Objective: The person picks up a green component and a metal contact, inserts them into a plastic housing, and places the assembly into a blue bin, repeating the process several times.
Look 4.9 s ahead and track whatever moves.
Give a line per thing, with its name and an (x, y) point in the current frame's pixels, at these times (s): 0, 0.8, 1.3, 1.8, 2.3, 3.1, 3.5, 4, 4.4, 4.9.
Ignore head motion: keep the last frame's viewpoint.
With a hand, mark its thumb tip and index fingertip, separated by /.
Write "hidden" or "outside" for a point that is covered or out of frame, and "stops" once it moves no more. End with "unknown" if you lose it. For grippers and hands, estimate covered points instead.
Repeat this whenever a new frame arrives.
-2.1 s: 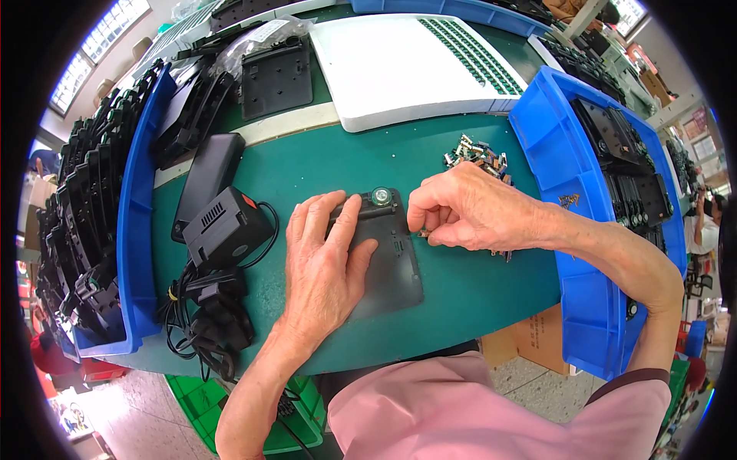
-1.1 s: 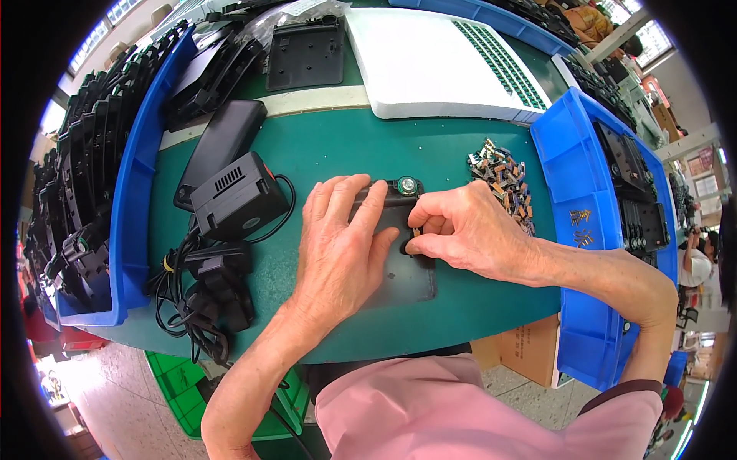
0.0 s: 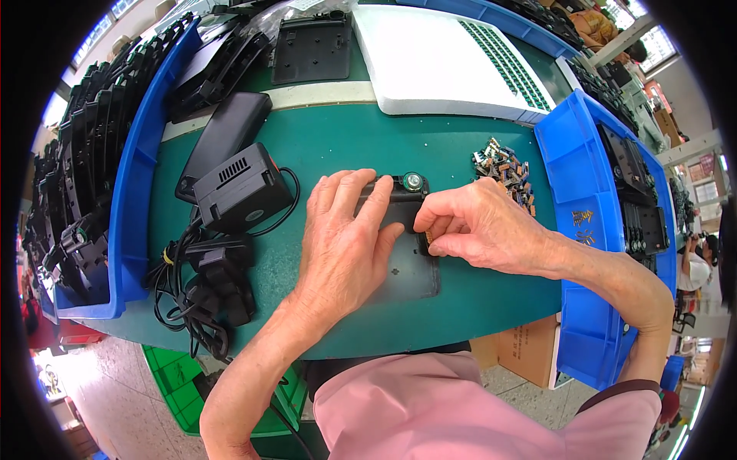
black plastic housing plate: (401, 245) (403, 243) (398, 243) (408, 234) (658, 204) (641, 233) (655, 230) (638, 230) (634, 224) hidden
small metal contact: (428, 237) (425, 232) (422, 232) (437, 221) (673, 228) (643, 254) (660, 253) (643, 247) (639, 244) hidden
left hand: (388, 228)/(384, 182) (383, 235)/(384, 180) (375, 227)/(377, 179) (360, 207)/(355, 153) (332, 200)/(319, 148) (338, 199)/(331, 164) (332, 206)/(331, 173) (336, 206)/(329, 175) (339, 210)/(333, 178) (361, 229)/(361, 192)
right hand: (436, 246)/(427, 234) (437, 236)/(427, 223) (421, 201)/(410, 172) (433, 186)/(416, 163) (680, 218)/(687, 192) (652, 255)/(659, 241) (666, 255)/(673, 246) (657, 249)/(661, 237) (653, 249)/(657, 240) (664, 189)/(667, 173)

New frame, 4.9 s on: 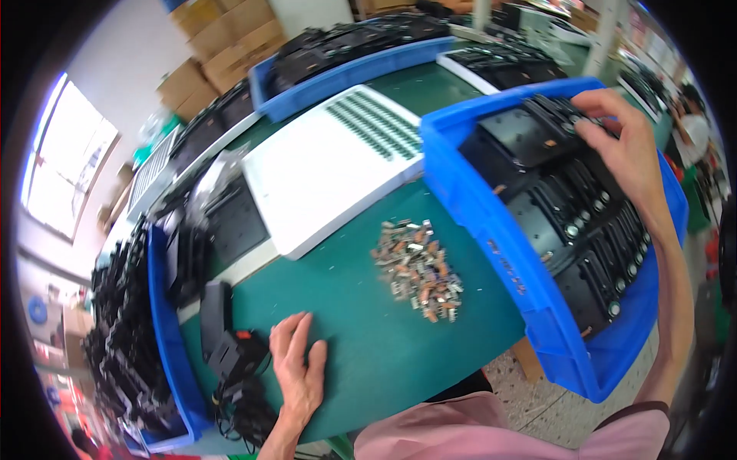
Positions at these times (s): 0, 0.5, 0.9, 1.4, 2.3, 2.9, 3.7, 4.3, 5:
black plastic housing plate: (236, 221) (236, 221) (242, 223) (243, 231) (263, 271) (262, 289) (262, 286) (234, 279) (349, 383)
left hand: (321, 346)/(308, 322) (338, 341)/(321, 314) unknown
right hand: (584, 126)/(578, 103) (261, 257)/(252, 239) (251, 213)/(242, 189) (246, 196)/(246, 189) (256, 219)/(265, 215) (262, 252)/(262, 246) (275, 256)/(260, 246) (257, 244)/(245, 232) (324, 332)/(310, 329)

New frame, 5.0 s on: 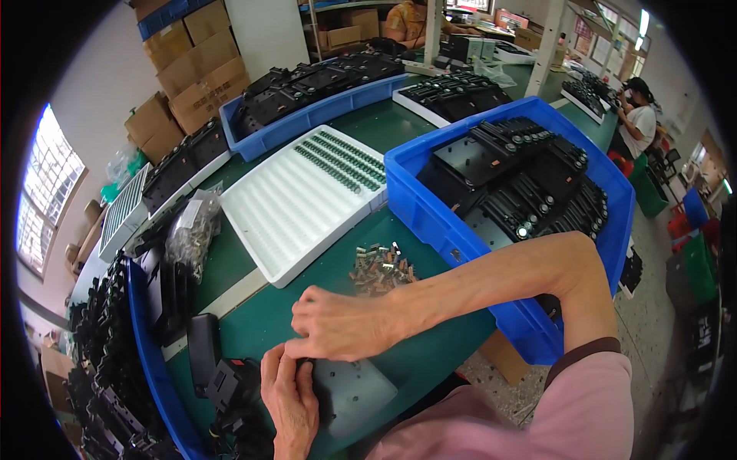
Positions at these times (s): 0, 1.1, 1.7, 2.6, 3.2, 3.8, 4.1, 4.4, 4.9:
black plastic housing plate: (349, 391) (351, 371) stops
white foam tray of green components: (302, 201) (303, 199) (300, 201) (296, 203) (302, 219) (297, 219) (291, 220) (280, 215) (278, 218)
right hand: (319, 346)/(306, 345) (313, 254)/(298, 252) (299, 265)/(283, 258) (305, 250)/(294, 248) (300, 283)/(286, 275) (309, 279)/(290, 274) (314, 272)/(293, 273) (290, 274)/(277, 261) (189, 240)/(196, 234)

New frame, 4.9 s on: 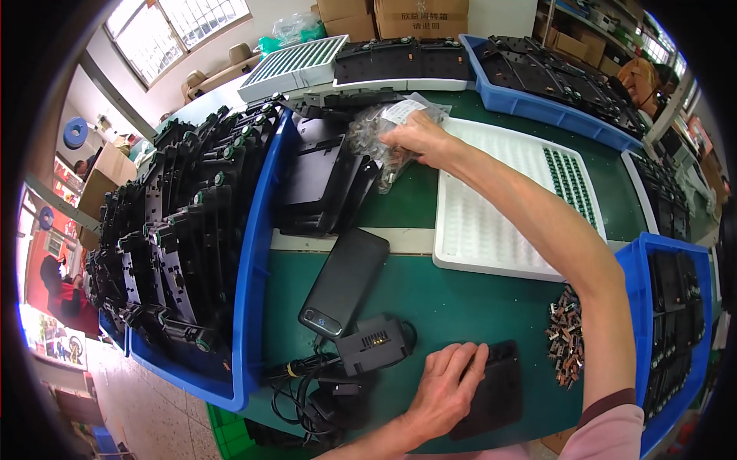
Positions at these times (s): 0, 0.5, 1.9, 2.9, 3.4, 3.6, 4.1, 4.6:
black plastic housing plate: (489, 391) (491, 392) (483, 388) (486, 384) (500, 369) stops
white foam tray of green components: (516, 201) (516, 201) (530, 211) (529, 221) stops
small round green component: hidden hidden hidden hidden hidden (559, 239) (555, 245) (528, 331)
left hand: (478, 377)/(487, 347) (477, 378)/(487, 349) (458, 366)/(472, 342) (463, 359)/(478, 336) (488, 343)/(502, 320) stops
right hand: (385, 139)/(393, 138) (382, 129)/(398, 119) (452, 267)/(447, 257) (563, 240)/(557, 235) (559, 233)/(557, 229) (563, 234)/(561, 229) (558, 247)/(555, 239) (527, 326)/(524, 327)

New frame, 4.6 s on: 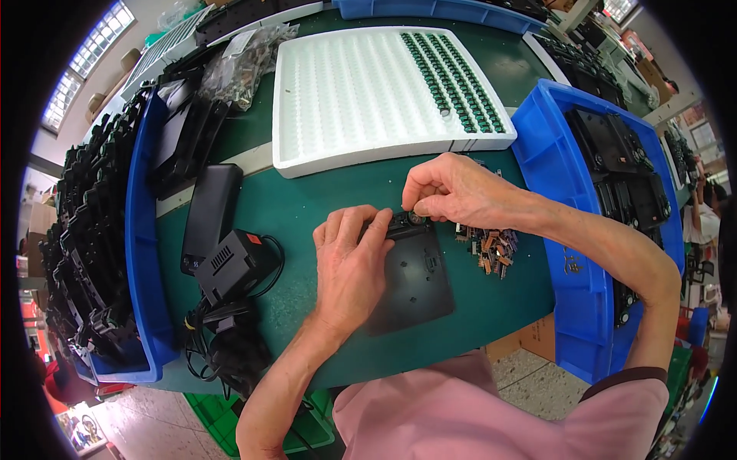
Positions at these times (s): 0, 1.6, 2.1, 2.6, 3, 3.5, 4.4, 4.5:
small metal contact: hidden hidden hidden hidden hidden (444, 279) (434, 266) (434, 266)
right hand: (417, 211)/(416, 214) (427, 215)/(421, 210) (422, 192)/(427, 192) (486, 263)/(487, 256) (488, 269)/(495, 267) (457, 278)/(454, 273) (445, 268)/(437, 264) (444, 268)/(437, 264)

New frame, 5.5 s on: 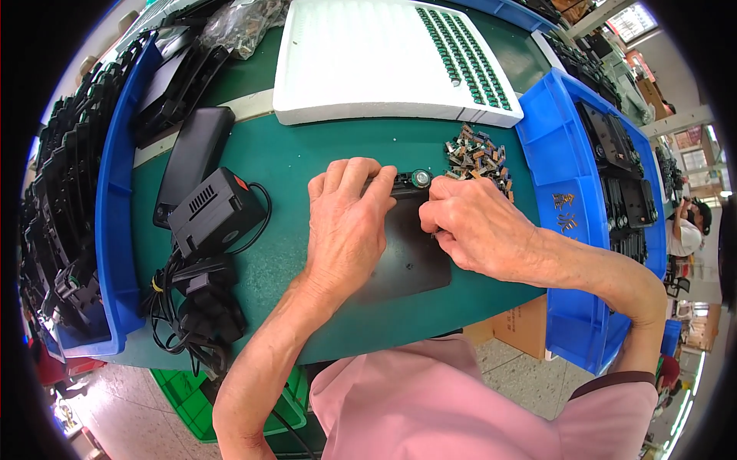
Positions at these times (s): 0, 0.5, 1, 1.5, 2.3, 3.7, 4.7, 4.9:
black plastic housing plate: (405, 238) (404, 237) (404, 237) (405, 237) (405, 237) (404, 245) (458, 218) (584, 194)
small metal contact: (435, 232) (433, 233) (430, 234) (431, 232) (433, 228) (432, 240) (494, 222) (607, 217)
left hand: (382, 202)/(391, 170) (380, 206)/(392, 172) (376, 209)/(390, 175) (384, 203)/(389, 172) (383, 204)/(390, 173) (386, 206)/(396, 177) (365, 187)/(339, 127) (332, 180)/(317, 133)
right hand: (449, 231)/(443, 226) (444, 230)/(443, 225) (442, 229)/(435, 226) (448, 232)/(443, 224) (444, 230)/(433, 221) (436, 224)/(417, 179) (503, 185)/(508, 165) (628, 194)/(630, 163)

